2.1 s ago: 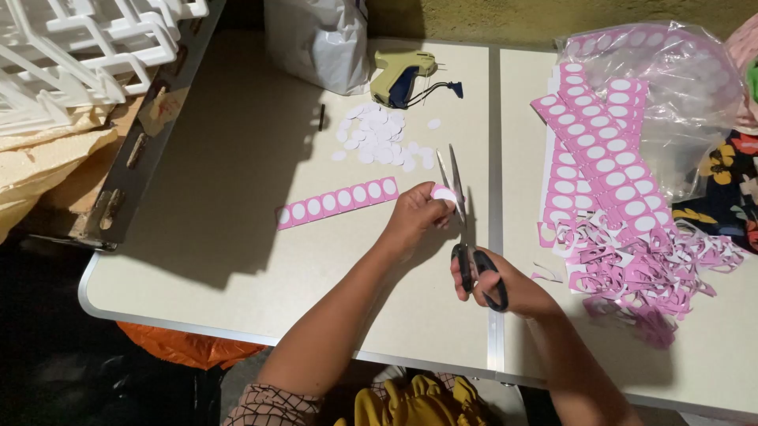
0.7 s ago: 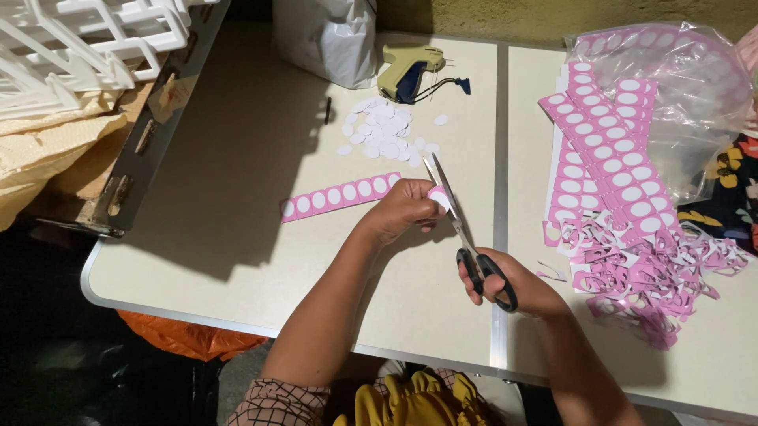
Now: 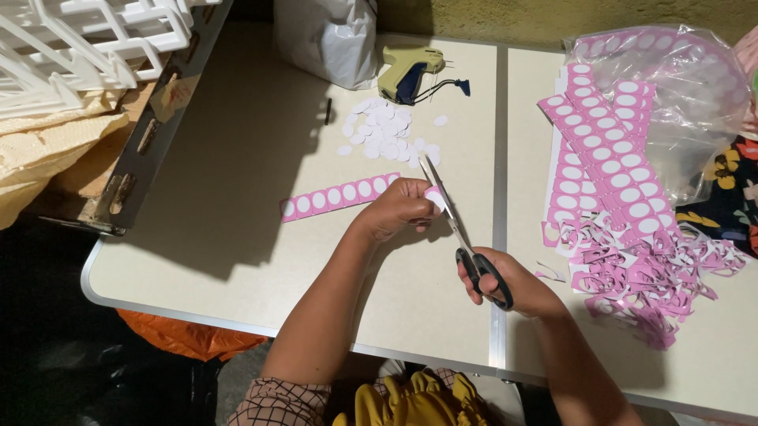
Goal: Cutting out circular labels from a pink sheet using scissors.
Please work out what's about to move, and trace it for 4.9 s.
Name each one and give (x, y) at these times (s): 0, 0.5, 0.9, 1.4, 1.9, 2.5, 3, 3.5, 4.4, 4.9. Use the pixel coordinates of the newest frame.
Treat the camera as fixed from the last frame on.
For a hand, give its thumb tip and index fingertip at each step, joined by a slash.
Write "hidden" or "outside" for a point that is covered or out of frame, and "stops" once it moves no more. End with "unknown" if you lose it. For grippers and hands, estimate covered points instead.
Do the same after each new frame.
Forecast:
white oval label: (435, 198) (449, 185) (455, 198) (453, 200) (449, 201) (445, 203) (442, 201) (452, 190) (457, 205) (455, 207)
left hand: (440, 212)/(425, 211) (454, 192)/(449, 201) (458, 207)/(448, 212) (454, 209)/(444, 212) (450, 211)/(437, 214) (443, 214)/(433, 216) (444, 212)/(432, 214) (453, 193)/(448, 199) (458, 214)/(452, 215) (457, 216)/(451, 216)
right hand: (487, 278)/(462, 277) (475, 269)/(461, 269) (494, 276)/(453, 268) (493, 277)/(456, 268) (495, 281)/(462, 275) (489, 277)/(465, 279) (483, 276)/(464, 277) (484, 266)/(462, 269) (497, 286)/(461, 271) (501, 289)/(462, 273)

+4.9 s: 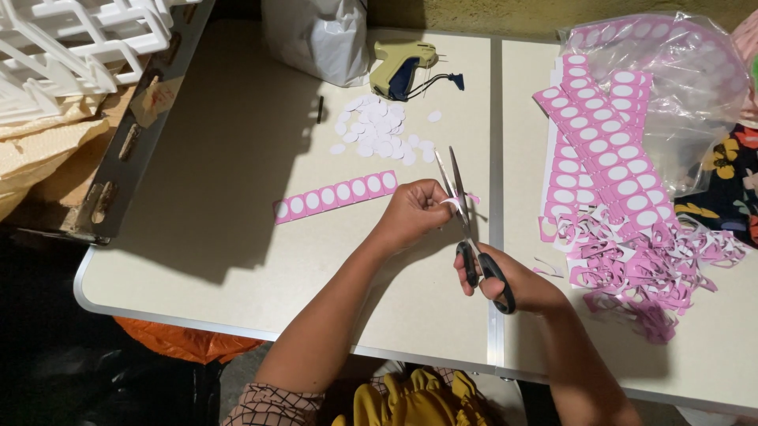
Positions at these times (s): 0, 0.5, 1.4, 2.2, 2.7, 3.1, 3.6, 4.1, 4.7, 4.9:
white oval label: (451, 204) (450, 204) (444, 205) (449, 200) (445, 203) (446, 201) (442, 204) (439, 207) stops
left hand: (453, 212)/(447, 213) (451, 212)/(445, 213) (441, 210)/(436, 210) (457, 210)/(448, 212) (450, 215)/(442, 215) (452, 213)/(443, 214) (447, 215)/(437, 217) (445, 219)/(434, 219) (439, 221)/(432, 220) (437, 222)/(430, 221)
right hand: (498, 287)/(459, 270) (499, 284)/(461, 271) (489, 287)/(465, 275) (505, 282)/(460, 268) (502, 290)/(462, 270) (503, 286)/(462, 268) (504, 289)/(465, 271) (495, 292)/(469, 274) stops

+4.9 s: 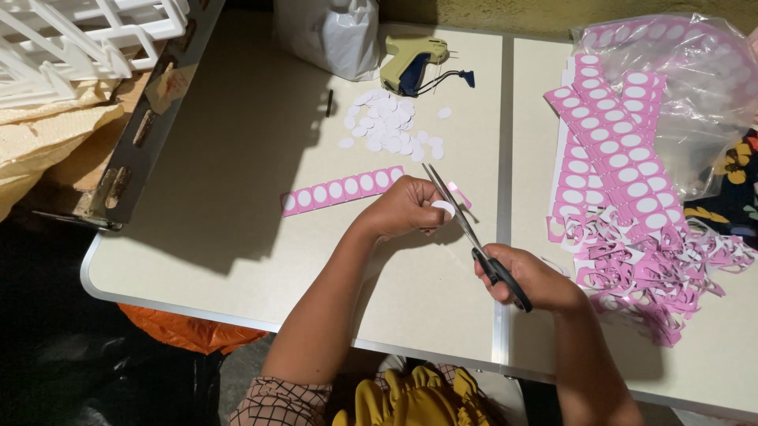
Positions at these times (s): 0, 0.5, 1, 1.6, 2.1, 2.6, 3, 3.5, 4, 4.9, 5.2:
black-handled scissors: (474, 240) (472, 242) (471, 241) (479, 230) (499, 207) (516, 191) (542, 222) (674, 262) (521, 257) (449, 205) (450, 206)
pink strip of oval labels: (343, 189) (343, 189) (343, 189) (343, 189) (343, 189) (343, 189) (343, 189) (343, 189) (342, 195) (352, 162) (379, 170)
white oval label: (443, 207) (441, 209) (438, 209) (436, 199) (395, 143) hidden hidden hidden hidden hidden hidden
pink label border scrap: hidden hidden hidden hidden (443, 222) (443, 222) (471, 228) hidden hidden hidden hidden
left hand: (445, 221)/(438, 219) (441, 223)/(433, 222) (438, 223)/(429, 224) (438, 212)/(432, 214) (398, 139)/(394, 151) (443, 228)/(443, 191) (459, 236)/(455, 227) (607, 253)/(602, 207) (380, 197)/(375, 186) (402, 146)/(377, 122) (427, 168)/(409, 141)
right hand: (498, 292)/(480, 276) (490, 294)/(482, 277) (485, 296)/(483, 280) (475, 266)/(479, 261) (488, 235)/(489, 243) (499, 217)/(502, 223) (526, 245)/(524, 260) (654, 310)/(619, 302) (512, 288)/(502, 295) (456, 226)/(453, 247) (467, 224)/(447, 246)

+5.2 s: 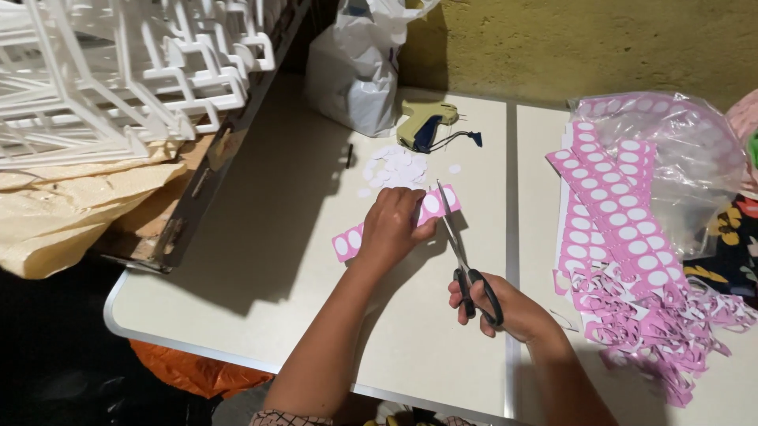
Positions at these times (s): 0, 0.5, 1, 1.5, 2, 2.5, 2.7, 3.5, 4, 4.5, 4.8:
black-handled scissors: (461, 257) (462, 260) (461, 261) (463, 261) (463, 260) (492, 239) (494, 239) (500, 238) (498, 239) stops
pink strip of oval labels: (396, 222) (399, 231) (400, 231) (398, 231) (390, 234) (342, 243) (354, 241) stops
pink piece with one white oval label: hidden hidden hidden hidden (447, 211) (447, 211) (447, 211) hidden hidden hidden (449, 230)
left hand: (439, 220)/(422, 195) (442, 235)/(428, 207) (442, 235)/(429, 207) (443, 232)/(427, 206) (439, 235)/(425, 208) (404, 247)/(382, 223) (435, 233)/(425, 209) (450, 249)/(448, 248) (453, 253)/(451, 248) (447, 246)/(445, 243) (447, 227)/(445, 225)
right hand: (477, 276)/(457, 294) (475, 280)/(457, 298) (473, 279)/(457, 301) (467, 282)/(463, 301) (464, 280)/(471, 304) (489, 257)/(479, 271) (488, 260)/(479, 271) (486, 252)/(485, 276) stops

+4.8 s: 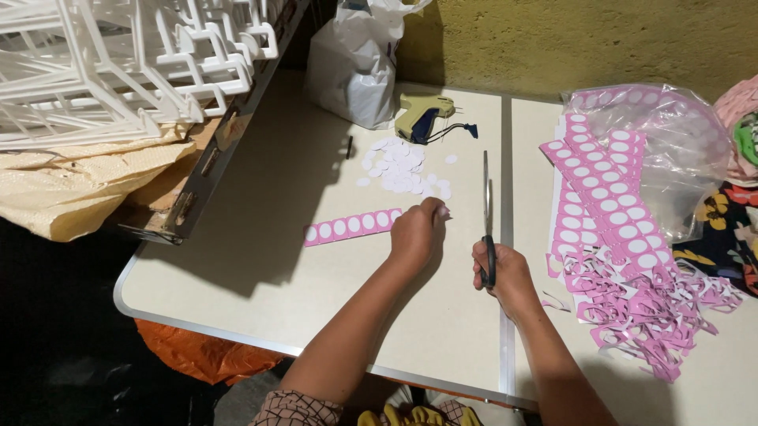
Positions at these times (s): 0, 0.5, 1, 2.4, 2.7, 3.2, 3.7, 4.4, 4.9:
black-handled scissors: (489, 226) (468, 240) (459, 249) stops
left hand: (444, 212)/(442, 211) (434, 202)/(432, 198) (445, 215)/(440, 209) (443, 217)/(442, 219) (442, 216)/(440, 218) (441, 214)/(439, 216) stops
right hand: (476, 239)/(476, 260) (473, 256)/(453, 272) (477, 267)/(441, 282) (479, 276)/(442, 282) (476, 278)/(445, 284) (475, 277)/(446, 284) (471, 278)/(448, 283) (470, 278)/(450, 283) (476, 275)/(456, 283)

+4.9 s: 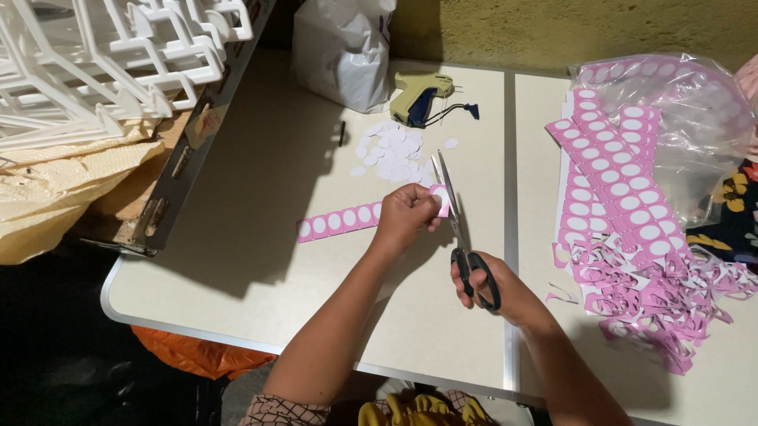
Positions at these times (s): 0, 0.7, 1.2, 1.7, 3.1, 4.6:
pink piece with one white oval label: (439, 200) (441, 204) (446, 211) (443, 211) (433, 214) (438, 205)
left hand: (437, 200)/(433, 204) (445, 202)/(439, 208) (450, 212)/(442, 215) (448, 211)/(439, 215) (437, 215)/(427, 218) (449, 213)/(438, 219)

